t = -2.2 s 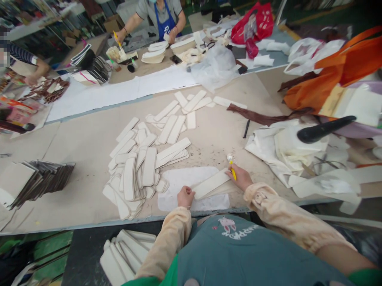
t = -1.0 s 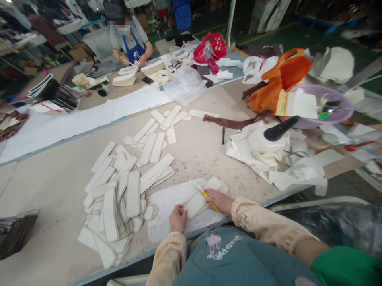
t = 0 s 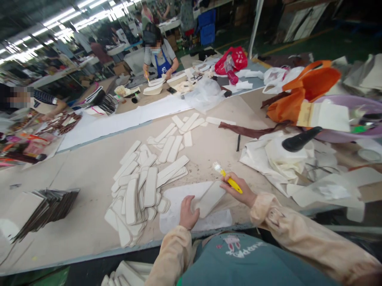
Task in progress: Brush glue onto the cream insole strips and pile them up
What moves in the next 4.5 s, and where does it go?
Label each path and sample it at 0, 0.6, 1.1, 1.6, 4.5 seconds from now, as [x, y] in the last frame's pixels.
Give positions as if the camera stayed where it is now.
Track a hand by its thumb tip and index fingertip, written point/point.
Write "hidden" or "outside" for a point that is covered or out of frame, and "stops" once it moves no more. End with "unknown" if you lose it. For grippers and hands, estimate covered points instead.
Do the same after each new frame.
yellow-handled glue brush: [229, 180] [236, 154] [238, 152] [239, 151] [307, 198]
cream insole strip: [209, 199] [222, 197] [226, 198] [226, 194] hidden
left hand: [196, 209]/[195, 197] [217, 196]/[218, 199] [226, 218]/[228, 204] [229, 226]/[230, 211] unknown
right hand: [224, 186]/[226, 183] [224, 163]/[232, 157] [224, 159]/[232, 153] [226, 157]/[233, 152] [299, 189]/[291, 189]

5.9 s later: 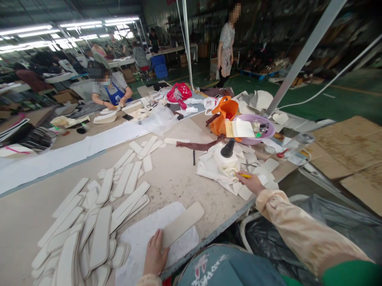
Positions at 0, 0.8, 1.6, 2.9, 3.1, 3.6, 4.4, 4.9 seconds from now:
yellow-handled glue brush: [244, 176] hidden [169, 234] [175, 234] [173, 235] [194, 219] [181, 225] [175, 227]
left hand: [164, 246]/[162, 231] [166, 249]/[161, 228] [165, 251]/[155, 228] [166, 250]/[157, 228] stops

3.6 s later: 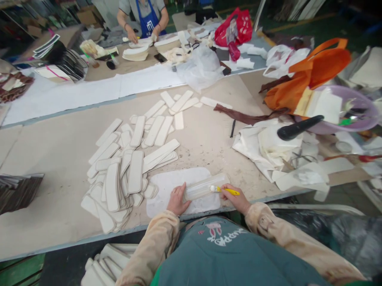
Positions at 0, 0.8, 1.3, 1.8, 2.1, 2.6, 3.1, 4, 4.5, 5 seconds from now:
yellow-handled glue brush: [226, 190] [213, 191] [206, 190] [231, 187] [232, 187] [245, 173] [249, 189] [230, 177] stops
cream insole strip: [161, 153] [161, 153] [161, 153] [159, 153] [161, 151] [174, 152] [218, 202] [205, 188] stops
left hand: [189, 201]/[185, 183] [189, 201]/[185, 184] [190, 202]/[185, 185] [165, 169]/[164, 163] [156, 154]/[154, 151] [164, 163]/[166, 164] [201, 213]/[198, 212] [185, 195]/[181, 191] stops
right hand: [223, 191]/[222, 192] [211, 191]/[211, 193] [203, 191]/[203, 193] [227, 190]/[226, 185] [229, 189]/[229, 185] [238, 177]/[240, 173] [239, 192]/[245, 190] [226, 182]/[227, 182] stops

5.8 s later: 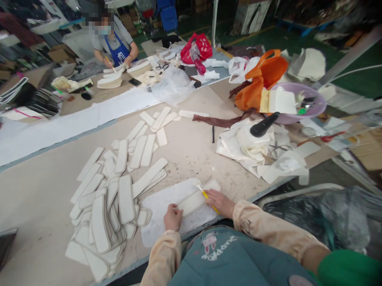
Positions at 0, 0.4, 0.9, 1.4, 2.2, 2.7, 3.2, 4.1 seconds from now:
yellow-handled glue brush: [207, 198] [218, 182] [219, 177] [220, 169] [224, 129] [225, 129] [243, 124] [263, 122]
cream insole strip: [198, 199] [198, 198] [199, 197] [197, 196] [207, 206] [212, 194] [220, 192] [242, 195]
left hand: [180, 210]/[177, 208] [180, 210]/[178, 207] [181, 211]/[178, 207] [188, 218]/[186, 210] [204, 232]/[212, 215] [216, 218]/[215, 201] [227, 222]/[223, 202] [237, 221]/[241, 213]
right hand: [210, 202]/[207, 202] [216, 189]/[215, 186] [217, 187]/[216, 182] [213, 177]/[219, 172] [215, 144]/[222, 132] [211, 145]/[223, 132] [225, 143]/[237, 129] [248, 137]/[256, 125]

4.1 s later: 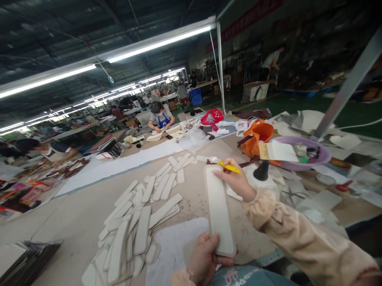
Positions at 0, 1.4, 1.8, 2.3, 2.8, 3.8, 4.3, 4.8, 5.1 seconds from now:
yellow-handled glue brush: [226, 165] [221, 166] [218, 167] [212, 170] [209, 190] [205, 193] [216, 195] [228, 224] [217, 239]
cream insole strip: [220, 211] [218, 209] [216, 210] [214, 208] [203, 221] [198, 229] [192, 219] [163, 177] [165, 178]
left hand: [218, 233]/[227, 233] [222, 238]/[224, 235] [218, 237]/[221, 234] [205, 230]/[214, 232] [189, 228]/[191, 235] [184, 231]/[184, 236] [174, 211]/[173, 215] [158, 186]/[153, 186] [180, 249]/[182, 248]
right hand: [217, 172]/[225, 167] [214, 171]/[221, 168] [210, 171]/[217, 168] [204, 175]/[211, 171] [204, 195]/[208, 192] [201, 203]/[203, 200] [211, 202]/[214, 199] [224, 233]/[226, 228] [216, 250]/[214, 243]

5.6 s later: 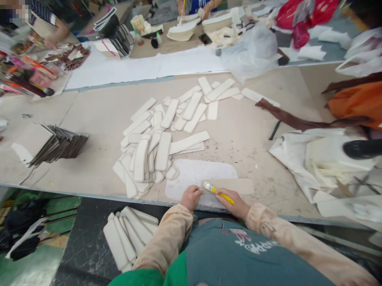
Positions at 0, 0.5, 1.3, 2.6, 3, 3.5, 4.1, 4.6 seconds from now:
yellow-handled glue brush: [219, 193] [239, 191] [229, 197] [279, 204] [279, 198] [277, 198] [301, 194] [280, 199]
cream insole strip: [189, 142] [189, 142] [189, 142] [189, 142] [193, 140] [194, 139] [243, 193] [237, 199]
left hand: [200, 193]/[203, 193] [201, 193]/[203, 193] [200, 193]/[203, 194] [201, 190]/[200, 190] [184, 148]/[184, 145] [182, 141]/[181, 141] [223, 190]/[230, 189] [214, 199]/[210, 195]
right hand: [220, 198]/[218, 199] [237, 194]/[235, 195] [230, 200]/[228, 202] [275, 204]/[273, 203] [275, 199]/[274, 199] [271, 200]/[271, 197] [289, 201]/[295, 197] [271, 201]/[274, 201]

